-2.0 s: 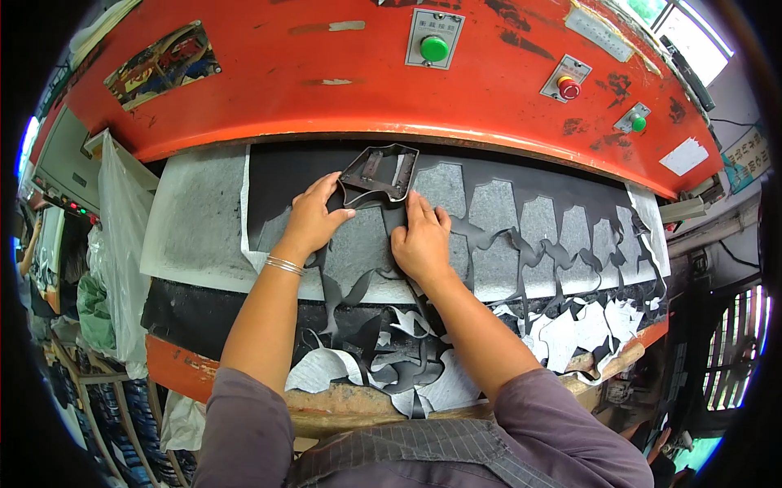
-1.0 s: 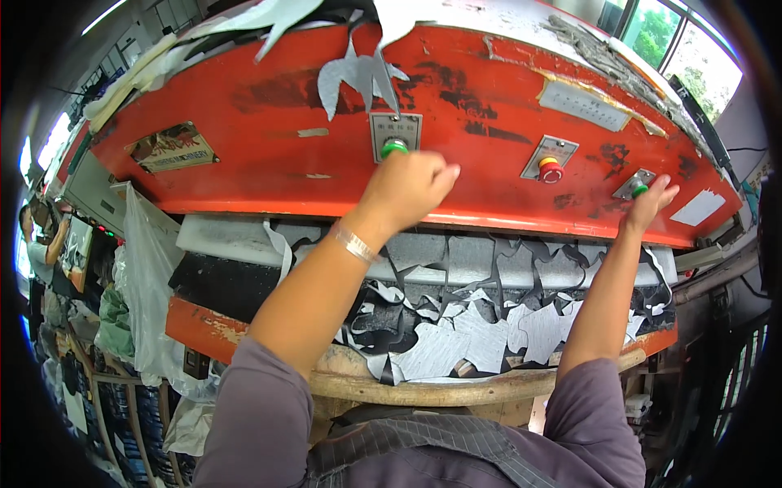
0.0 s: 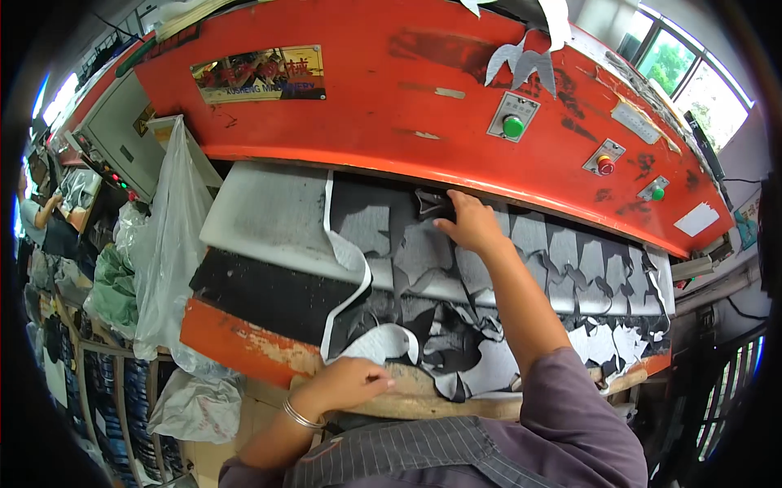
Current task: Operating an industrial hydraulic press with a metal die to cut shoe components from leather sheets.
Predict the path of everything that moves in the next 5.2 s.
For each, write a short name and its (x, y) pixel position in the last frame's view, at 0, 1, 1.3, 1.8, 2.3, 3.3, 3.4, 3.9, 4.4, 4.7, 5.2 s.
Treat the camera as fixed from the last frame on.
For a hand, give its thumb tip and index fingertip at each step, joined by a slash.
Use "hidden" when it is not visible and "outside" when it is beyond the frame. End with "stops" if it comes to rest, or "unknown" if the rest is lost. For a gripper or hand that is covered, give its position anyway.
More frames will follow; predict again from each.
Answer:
wide angular metal cutting die: (434, 203) (440, 233) (400, 211) (395, 208) (391, 206) hidden hidden hidden hidden (404, 226) (431, 264)
cut leather piece with pale backing: hidden (460, 376) (436, 384) stops
left hand: (386, 386)/(378, 384) (435, 378)/(457, 370) (410, 350)/(408, 305) (366, 248)/(359, 208) (364, 252)/(357, 212) (504, 183)/(498, 182) (535, 158)/(520, 169) (367, 355)/(346, 362) (366, 400)/(356, 400) (370, 314)/(367, 307) (431, 294)/(426, 259)
right hand: (437, 224)/(451, 195) (435, 265)/(448, 240) (408, 241)/(404, 220) (422, 227)/(424, 197) (420, 220)/(418, 194) (665, 195)/(665, 203) (667, 187)/(669, 202) (663, 208)/(664, 200) (452, 210)/(455, 176) (393, 261)/(395, 218) (420, 301)/(434, 247)

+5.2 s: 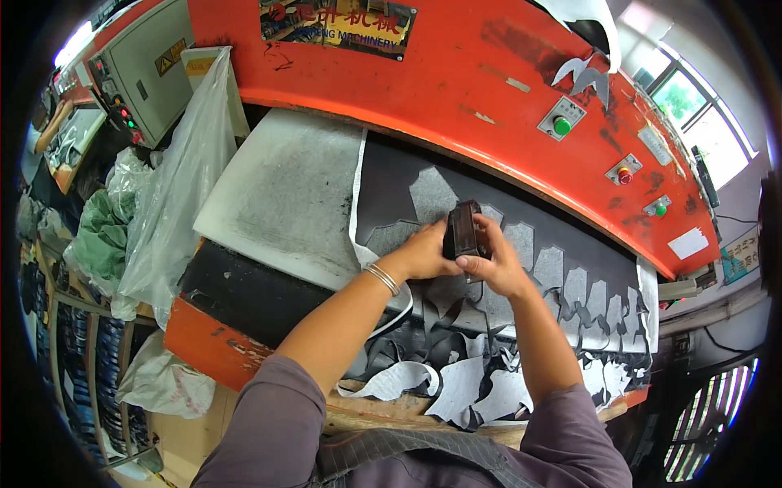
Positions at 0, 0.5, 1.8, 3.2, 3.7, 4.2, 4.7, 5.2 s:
wide angular metal cutting die: (464, 232) (397, 185) (390, 191) (367, 192) (391, 189) (383, 189) (382, 186) (389, 176)
left hand: (458, 262)/(456, 228) (433, 348)/(441, 329) (351, 232)/(348, 195) (330, 229)/(318, 188) (350, 229)/(335, 187) (350, 228)/(340, 185) (351, 204)/(342, 166) (350, 201)/(334, 164)
right hand: (458, 264)/(470, 216) (372, 219)/(391, 177) (415, 224)/(418, 197) (352, 201)/(352, 202) (418, 174)/(419, 188) (418, 203)/(417, 182) (385, 170)/(373, 164) (410, 157)/(414, 157)

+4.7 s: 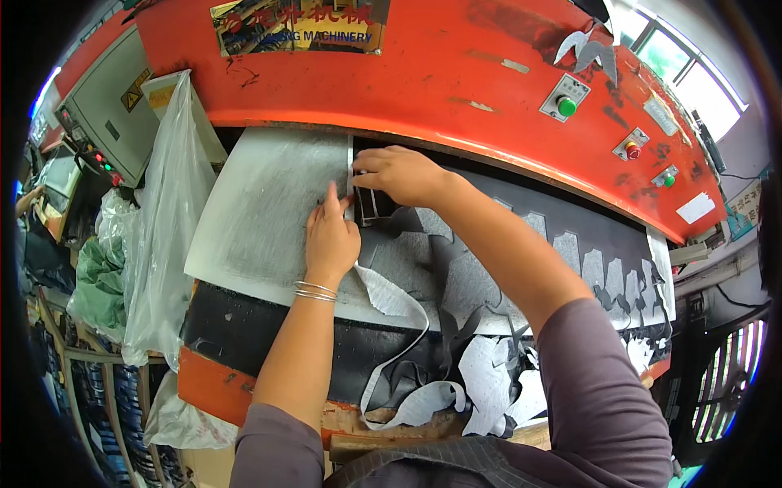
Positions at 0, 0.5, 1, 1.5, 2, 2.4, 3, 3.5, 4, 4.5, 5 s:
wide angular metal cutting die: (375, 198) (380, 186) (378, 189) (376, 191) (372, 199) (381, 209) (548, 388) (556, 381) (556, 381) (556, 381) hidden
narrow metal cutting die: hidden hidden hidden hidden hidden hidden (714, 151) (702, 136) (705, 131) (555, 176) (376, 202)
left hand: (344, 223)/(329, 184) (343, 221)/(320, 183) (345, 224)/(330, 186) (336, 223)/(327, 185) (327, 228)/(326, 191) (324, 227)/(322, 187) (341, 235)/(326, 243) (329, 327)/(316, 336) (310, 339)/(298, 338) (352, 236)/(353, 215) (356, 248)/(337, 208)
right hand: (376, 182)/(362, 177) (401, 163)/(405, 163) (405, 177)/(408, 174) (398, 216)/(406, 204) (399, 224)/(404, 186) (410, 233)/(415, 218) (557, 410)/(556, 397) (706, 141)/(714, 134) (708, 144)/(711, 141) (553, 213)/(559, 214) (369, 193)/(387, 179)

